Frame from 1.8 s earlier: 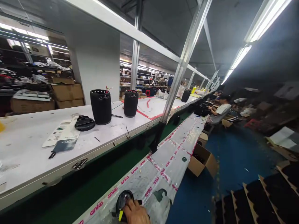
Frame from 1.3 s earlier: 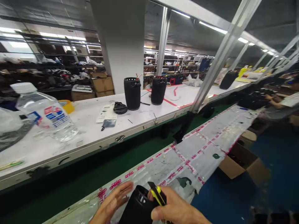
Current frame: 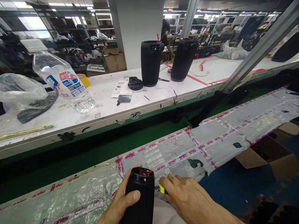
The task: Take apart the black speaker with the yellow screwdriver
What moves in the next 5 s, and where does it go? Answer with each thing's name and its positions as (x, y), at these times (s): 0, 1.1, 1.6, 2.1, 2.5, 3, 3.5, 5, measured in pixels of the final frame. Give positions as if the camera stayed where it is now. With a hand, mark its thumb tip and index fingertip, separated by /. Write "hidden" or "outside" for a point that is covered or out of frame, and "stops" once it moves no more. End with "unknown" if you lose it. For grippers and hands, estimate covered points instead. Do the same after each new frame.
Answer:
yellow and black hand tool: (162, 189) (160, 193) (157, 193) (154, 186) (162, 182) (158, 188) (156, 190) hidden
black cylindrical speaker with strap: (140, 197) (142, 202) (141, 202) (140, 200) (140, 199) (141, 202) (140, 203) (131, 198)
left hand: (137, 189)/(138, 167) (142, 198)/(136, 170) (140, 197)/(137, 171) unknown
right hand: (167, 191)/(163, 188) (177, 197)/(166, 196) (171, 194)/(163, 195) (156, 191)/(159, 186) (163, 187)/(163, 183) (159, 192)/(161, 188) (158, 192)/(159, 190) unknown

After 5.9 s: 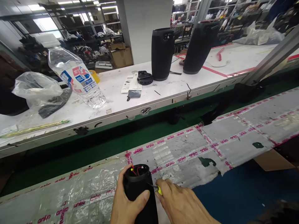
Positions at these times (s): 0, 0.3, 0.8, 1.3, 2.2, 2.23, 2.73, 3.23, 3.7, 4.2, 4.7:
yellow and black hand tool: (159, 190) (158, 192) (154, 189) (161, 185) (164, 187) (164, 187) (162, 185) (163, 185) (164, 184) (164, 181) (162, 179)
black cylindrical speaker with strap: (141, 195) (142, 195) (143, 193) (148, 197) (147, 198) (147, 198) (148, 198) (150, 197) (148, 197) (148, 197) (148, 193)
left hand: (147, 187)/(131, 166) (147, 189)/(131, 168) (143, 183)/(132, 166) (146, 188)/(139, 162) (150, 194)/(139, 165) (150, 193)/(139, 165) (152, 192)/(140, 166) (151, 191)/(141, 165) (142, 186)/(143, 165) (142, 189)/(143, 165) (145, 183)/(144, 165)
right hand: (162, 190)/(158, 189) (165, 195)/(159, 192) (157, 190)/(154, 189) (159, 187)/(162, 184) (174, 185)/(165, 182) (174, 185)/(165, 182) (176, 186)/(167, 187) (163, 185)/(166, 183) (161, 184)/(163, 180) (162, 183)/(164, 180) (160, 181)/(164, 179)

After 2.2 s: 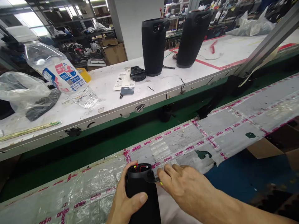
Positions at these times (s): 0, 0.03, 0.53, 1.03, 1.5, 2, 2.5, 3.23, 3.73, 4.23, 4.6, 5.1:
yellow and black hand tool: (161, 182) (161, 182) (159, 181) (160, 181) (161, 179) (161, 177) (159, 175) (157, 116) (167, 129) (171, 161) (170, 175) (170, 178)
black cylindrical speaker with strap: (143, 195) (143, 195) (144, 195) (145, 194) (145, 194) (144, 194) (144, 190) (113, 159) (113, 166) stops
black cylindrical speaker: (165, 113) (165, 113) (165, 113) (165, 113) (165, 113) (165, 113) (165, 113) (154, 114) (145, 137) (137, 175) (135, 185) (133, 192)
left hand: (145, 190)/(135, 163) (146, 190)/(135, 163) (148, 188)/(136, 163) (147, 188)/(138, 163) (138, 183)/(140, 163) (139, 186)/(140, 162) (141, 180)/(141, 162) (119, 159)/(105, 157) (123, 160)/(119, 152) (148, 171)/(148, 156) (152, 179)/(152, 163) (155, 182)/(152, 163)
right hand: (170, 180)/(161, 177) (171, 179)/(161, 177) (173, 181)/(164, 183) (160, 180)/(162, 178) (158, 180)/(159, 176) (159, 179)/(161, 175) (157, 177)/(161, 174) (156, 119)/(157, 115) (160, 133)/(163, 134) (170, 168)/(162, 159) (168, 177)/(171, 177) (169, 180)/(171, 181)

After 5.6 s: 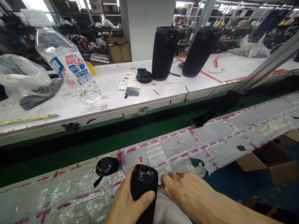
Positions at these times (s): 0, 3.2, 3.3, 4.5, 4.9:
yellow and black hand tool: (165, 187) (158, 185) (154, 186) (148, 188) (146, 191)
black cylindrical speaker: (143, 194) (132, 194) (133, 194) (138, 193) (138, 194)
left hand: (151, 188)/(141, 165) (136, 183)/(122, 164) (137, 183)/(122, 164) (138, 183)/(124, 166) (137, 185)/(123, 168)
right hand: (166, 187)/(168, 189) (156, 192)/(150, 185) (156, 192)/(149, 186) (150, 192)/(149, 191) (153, 195)/(148, 191)

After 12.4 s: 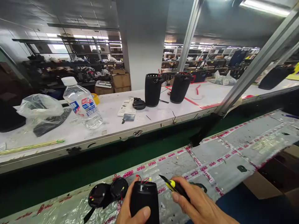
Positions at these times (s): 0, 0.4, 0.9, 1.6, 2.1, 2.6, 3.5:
yellow and black hand tool: (174, 185) (165, 187) (157, 190) (162, 212) stops
black cylindrical speaker: (144, 203) (142, 212) (141, 212) (140, 222) outside stops
left hand: (146, 207)/(138, 179) (144, 219)/(136, 185) (134, 197)/(143, 190) (138, 217)/(141, 189) (140, 218)/(142, 189) (141, 218)/(141, 189) (144, 220)/(140, 187)
right hand: (179, 196)/(172, 181) (165, 195)/(163, 183) (156, 198)/(151, 192) (162, 220)/(163, 215) (158, 220)/(163, 217) (157, 219)/(162, 216) (160, 219)/(163, 214)

